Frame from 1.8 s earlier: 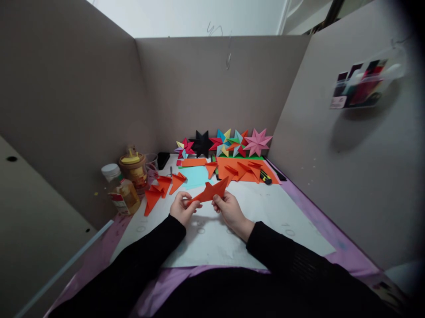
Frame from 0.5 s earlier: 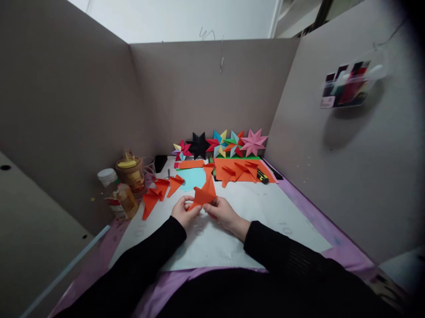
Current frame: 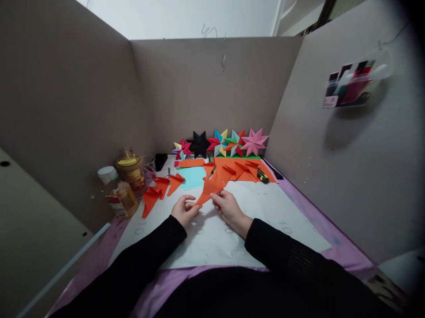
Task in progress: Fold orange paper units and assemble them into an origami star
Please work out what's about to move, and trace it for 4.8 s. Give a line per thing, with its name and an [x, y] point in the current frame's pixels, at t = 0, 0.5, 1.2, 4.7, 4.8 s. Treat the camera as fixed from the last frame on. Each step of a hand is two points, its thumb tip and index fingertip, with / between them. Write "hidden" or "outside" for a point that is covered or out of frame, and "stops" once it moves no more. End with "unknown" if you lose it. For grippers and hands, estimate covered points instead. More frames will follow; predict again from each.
orange folded paper unit: [211, 188] [208, 191] [196, 205] stops
left hand: [202, 205]/[194, 200] [205, 210]/[197, 199] [194, 197]/[192, 199] [190, 196]/[188, 207] [192, 197]/[190, 208]
right hand: [211, 193]/[215, 200] [208, 199]/[213, 204] [200, 215]/[205, 219] [206, 195]/[206, 191] [201, 198]/[203, 203]

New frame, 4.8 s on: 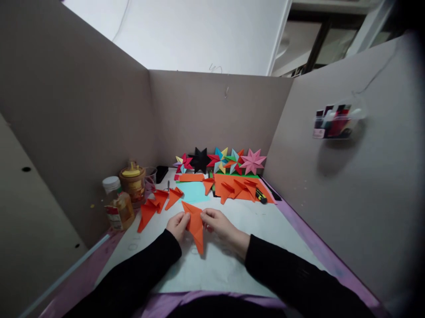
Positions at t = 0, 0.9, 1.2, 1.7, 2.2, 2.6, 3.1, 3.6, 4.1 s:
orange folded paper unit: [195, 223] [184, 213] [184, 209] [197, 211] [200, 217] [199, 213] [199, 210] [202, 210] [203, 209]
right hand: [201, 214]/[202, 219] [197, 233]/[199, 237] [200, 222]/[206, 226] [205, 215]/[210, 222] [208, 216]/[211, 222] [212, 216]/[207, 206] [212, 215]/[206, 209] [212, 209]/[217, 221] [207, 216]/[204, 213]

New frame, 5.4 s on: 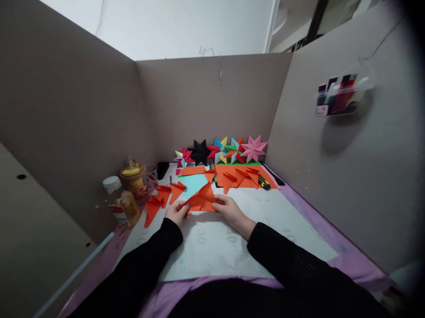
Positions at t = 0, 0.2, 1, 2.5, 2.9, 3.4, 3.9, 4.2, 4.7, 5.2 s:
orange folded paper unit: [203, 200] [201, 198] [200, 200] [199, 206] [201, 210] [204, 218] [205, 220] [202, 210] [204, 208] [204, 206]
left hand: [190, 203]/[188, 205] [189, 202]/[187, 204] [187, 201]/[185, 203] [200, 210]/[197, 209] [200, 209]/[197, 210] [199, 209]/[192, 202] [199, 210]/[194, 207] [195, 212]/[192, 212] [194, 212]/[190, 214] [192, 214]/[191, 217]
right hand: [212, 206]/[208, 200] [211, 205]/[208, 198] [211, 209]/[210, 205] [204, 215]/[205, 216] [204, 213]/[208, 214] [205, 211]/[209, 214] [206, 212]/[208, 213] [212, 209]/[210, 210] [215, 209]/[211, 213] [216, 209]/[211, 214]

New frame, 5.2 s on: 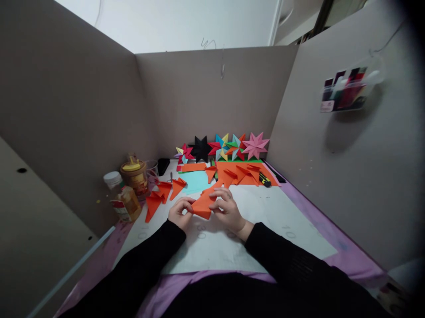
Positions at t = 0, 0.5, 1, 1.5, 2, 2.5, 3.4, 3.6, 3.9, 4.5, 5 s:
orange folded paper unit: [205, 202] [204, 203] [204, 210] [193, 187] [198, 192] [205, 193] [203, 191] [203, 194] [214, 223] [199, 190] [200, 192]
left hand: [192, 210]/[191, 213] [193, 209]/[192, 210] [194, 203]/[194, 207] [187, 195]/[184, 201] [203, 207]/[204, 210] [199, 204]/[200, 207] [199, 203]/[197, 203] [198, 203]/[197, 205] [198, 210]/[199, 210] [189, 198]/[188, 199] [193, 200]/[189, 195]
right hand: [216, 205]/[211, 210] [213, 205]/[210, 207] [209, 203]/[208, 201] [207, 208]/[204, 202] [204, 205]/[205, 205] [205, 204]/[206, 206] [204, 206]/[206, 207] [204, 209]/[205, 209] [208, 210]/[205, 207] [214, 199]/[211, 201] [211, 198]/[209, 195]

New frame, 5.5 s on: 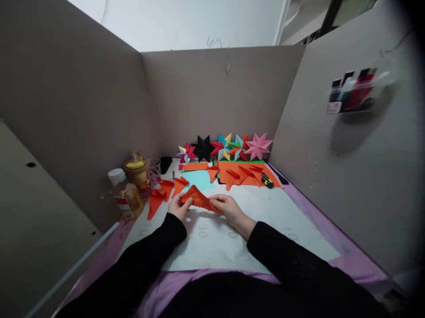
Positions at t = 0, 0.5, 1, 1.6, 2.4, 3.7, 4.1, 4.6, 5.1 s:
orange folded paper unit: [199, 199] [203, 205] [204, 210] [204, 217] [205, 211] [208, 203] [207, 201] [207, 200] [210, 203]
left hand: [193, 198]/[188, 194] [198, 202]/[194, 200] [196, 205]/[197, 201] [196, 209]/[201, 207] [205, 215]/[203, 204] [203, 214]/[203, 192] [201, 209]/[203, 194] [206, 213]/[207, 198] [205, 211]/[210, 205]
right hand: [210, 201]/[208, 201] [209, 204]/[210, 207] [209, 202]/[206, 205] [209, 207]/[204, 211] [209, 204]/[207, 206] [212, 206]/[204, 203] [208, 211]/[203, 204] [209, 209]/[202, 207] [210, 206]/[207, 200]

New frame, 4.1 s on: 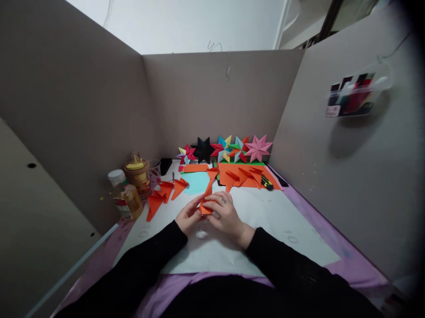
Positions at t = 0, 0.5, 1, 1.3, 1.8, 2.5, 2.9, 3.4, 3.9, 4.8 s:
orange folded paper unit: [207, 203] [207, 202] [209, 205] [206, 200] [206, 199] [208, 203] [209, 204] [209, 203] [211, 207] [214, 210]
left hand: [201, 211]/[203, 195] [206, 215]/[207, 199] [205, 213]/[209, 207] [202, 210]/[205, 208] [202, 214]/[207, 209] [203, 214]/[205, 210] [202, 211]/[202, 210] [201, 209]/[200, 209] [204, 210]/[204, 208] [203, 211]/[205, 215]
right hand: [208, 213]/[203, 206] [209, 211]/[202, 209] [210, 208]/[207, 202] [211, 209]/[209, 206] [207, 211]/[205, 207] [210, 208]/[210, 212] [209, 207]/[208, 207] [210, 203]/[213, 207] [210, 205]/[214, 210] [212, 202]/[220, 185]

